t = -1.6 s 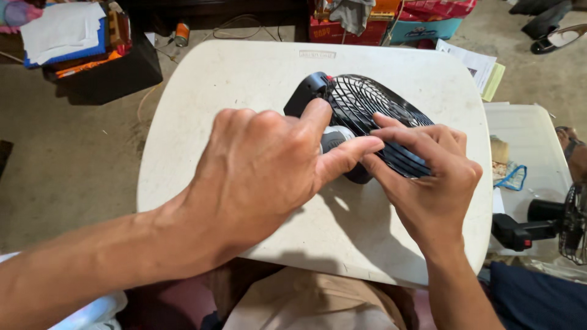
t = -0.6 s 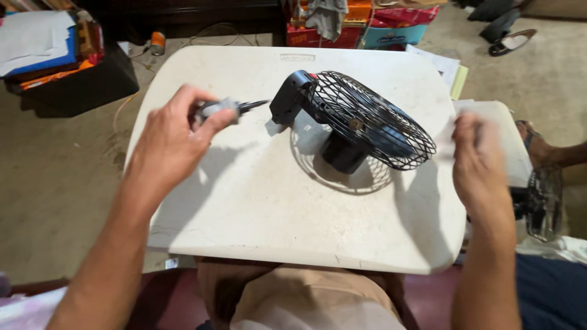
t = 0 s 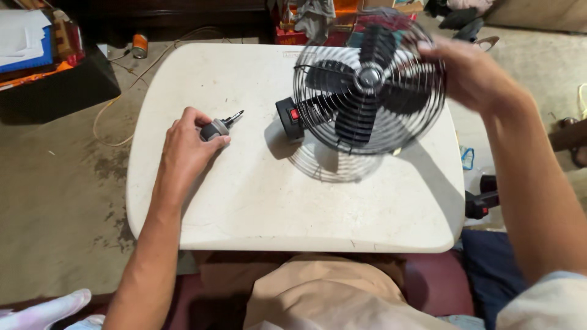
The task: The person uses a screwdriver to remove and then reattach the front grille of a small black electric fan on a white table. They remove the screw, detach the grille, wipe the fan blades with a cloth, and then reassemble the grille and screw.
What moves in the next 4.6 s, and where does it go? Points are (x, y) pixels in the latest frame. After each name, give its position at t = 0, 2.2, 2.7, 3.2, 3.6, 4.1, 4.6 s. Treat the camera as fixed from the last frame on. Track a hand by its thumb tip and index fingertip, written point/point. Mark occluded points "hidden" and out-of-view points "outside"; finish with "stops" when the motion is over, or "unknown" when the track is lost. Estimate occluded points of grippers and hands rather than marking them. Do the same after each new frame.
larger black cordless fan: (365, 87) (351, 75) outside hidden hidden hidden (353, 36)
stubby gray and black screwdriver: (218, 128) hidden hidden hidden hidden hidden (231, 182)
black battery pack with red latch: hidden hidden hidden hidden hidden outside (375, 145)
left hand: (226, 139)/(206, 123) (362, 72)/(356, 55) outside unknown

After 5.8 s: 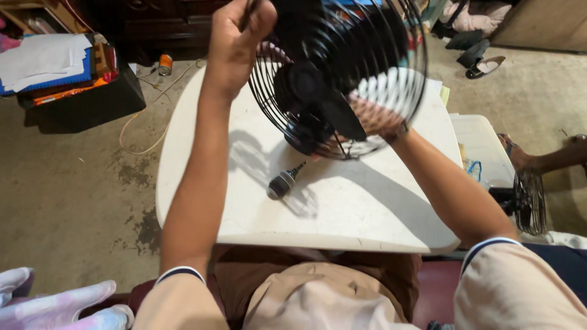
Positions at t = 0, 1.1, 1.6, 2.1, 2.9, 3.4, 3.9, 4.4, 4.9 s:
larger black cordless fan: (330, 78) (285, 87) (310, 85) (329, 87) (331, 62) stops
black battery pack with red latch: (335, 128) (328, 115) hidden hidden (314, 132) stops
left hand: (261, 11)/(260, 30) (203, 23)/(235, 50) (212, 45)/(259, 43) (254, 71)/(269, 57) (268, 18)/(268, 50) (264, 28)/(271, 54) (261, 26)/(269, 55) stops
right hand: (327, 133)/(321, 102) (306, 142)/(341, 94) (323, 143)/(339, 98) (330, 125)/(332, 94) (322, 138)/(317, 104) (319, 138)/(320, 106) (320, 135)/(321, 93) (323, 132)/(322, 97) (318, 136)/(323, 94)

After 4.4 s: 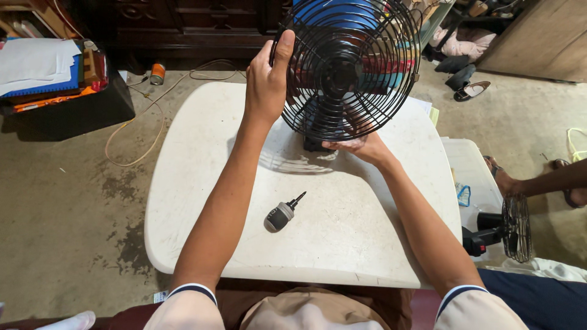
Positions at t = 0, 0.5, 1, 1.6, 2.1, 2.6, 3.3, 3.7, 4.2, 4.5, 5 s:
larger black cordless fan: (347, 73) (346, 75) (347, 78) (330, 82) (326, 83) (328, 82) (328, 82) (328, 82) (328, 82) (326, 94) (310, 74)
black battery pack with red latch: (321, 139) (320, 140) (318, 144) (318, 148) (314, 145) (317, 145) (317, 145) (317, 145) (317, 145) (309, 152) (300, 134)
checked cloth with blue trim: (462, 195) (462, 195) (462, 195) (462, 195) (462, 195) (462, 195) (462, 195) (464, 189) (516, 167) (392, 153) (351, 154)
left hand: (288, 34)/(290, 63) (285, 32)/(288, 61) (285, 33)/(291, 61) (272, 48)/(286, 67) (282, 76)/(275, 87) (292, 120)/(278, 96) (256, 189)/(254, 179) (251, 182)/(246, 172) (271, 166)/(263, 147) (285, 123)/(303, 104) (300, 142)/(297, 101)
right hand: (330, 144)/(332, 109) (325, 148)/(334, 106) (321, 147)/(327, 121) (320, 156)/(337, 108) (332, 151)/(324, 115) (418, 121)/(420, 105) (422, 195)/(425, 192) (445, 179)/(451, 176) (534, 166)/(534, 162) (417, 152)/(418, 138) (318, 132)/(316, 124)

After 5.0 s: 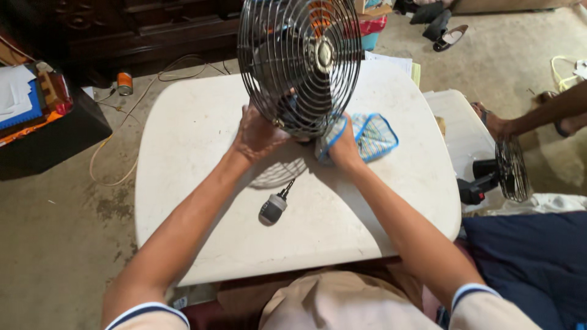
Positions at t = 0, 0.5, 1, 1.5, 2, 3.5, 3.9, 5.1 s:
larger black cordless fan: (301, 62) (306, 53) (310, 51) (321, 49) (297, 59) (228, 73) (214, 82) (172, 107)
black battery pack with red latch: (301, 126) (304, 118) (306, 112) (302, 108) (297, 116) (246, 125) (239, 132) (202, 159)
checked cloth with blue trim: (365, 138) (367, 105) (361, 117) (357, 112) (354, 108) (354, 95) (354, 92) hidden
left hand: (302, 135)/(290, 94) (313, 130)/(284, 85) (320, 126)/(289, 85) (315, 120)/(280, 87) (299, 137)/(276, 93) (266, 128)/(227, 86) (251, 138)/(228, 105) (205, 184)/(179, 172)
right hand: (318, 121)/(314, 113) (322, 97)/(317, 85) (327, 106)/(319, 93) (325, 109)/(335, 93) (332, 106)/(321, 95) (346, 98)/(349, 74) (366, 88)/(354, 73) unknown

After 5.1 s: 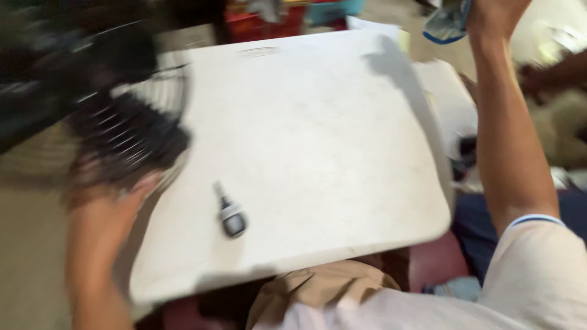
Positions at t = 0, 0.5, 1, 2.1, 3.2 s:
larger black cordless fan: (101, 82) (141, 152) stops
stubby gray and black screwdriver: (231, 218) (251, 212) hidden hidden (257, 149)
checked cloth with blue trim: hidden (443, 108) (441, 151) (441, 151) (445, 158)
smaller black fan with silver hub: (490, 150) (490, 150) (528, 164) outside (410, 89)
left hand: (157, 177)/(123, 163) (214, 228)/(202, 192) (246, 181)/(235, 151) (573, 128)/(536, 117) (307, 115)/(308, 109)

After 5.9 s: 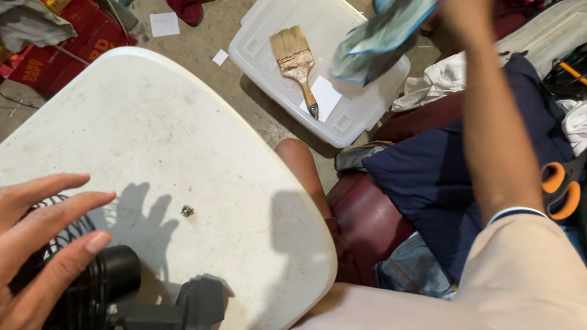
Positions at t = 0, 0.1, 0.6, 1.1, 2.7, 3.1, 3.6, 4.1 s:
checked cloth with blue trim: (383, 41) (366, 52) (355, 54) (355, 54) (322, 40) (263, 256) stops
smaller black fan with silver hub: (83, 275) (85, 272) (82, 286) (80, 283) outside (124, 261) (85, 315) outside
wooden-handled paintbrush: (295, 64) (295, 64) (290, 55) (293, 13) hidden hidden hidden hidden
left hand: (106, 236)/(106, 200) (103, 227)/(101, 198) (96, 234)/(103, 209) (96, 228)/(106, 210) outside (23, 190)/(20, 153) outside unknown
right hand: (419, 2)/outside (390, 38)/(397, 24) (296, 82)/(310, 79) (287, 28)/(295, 42) outside (118, 206)/(121, 189) (167, 244)/(115, 178) (80, 264)/outside

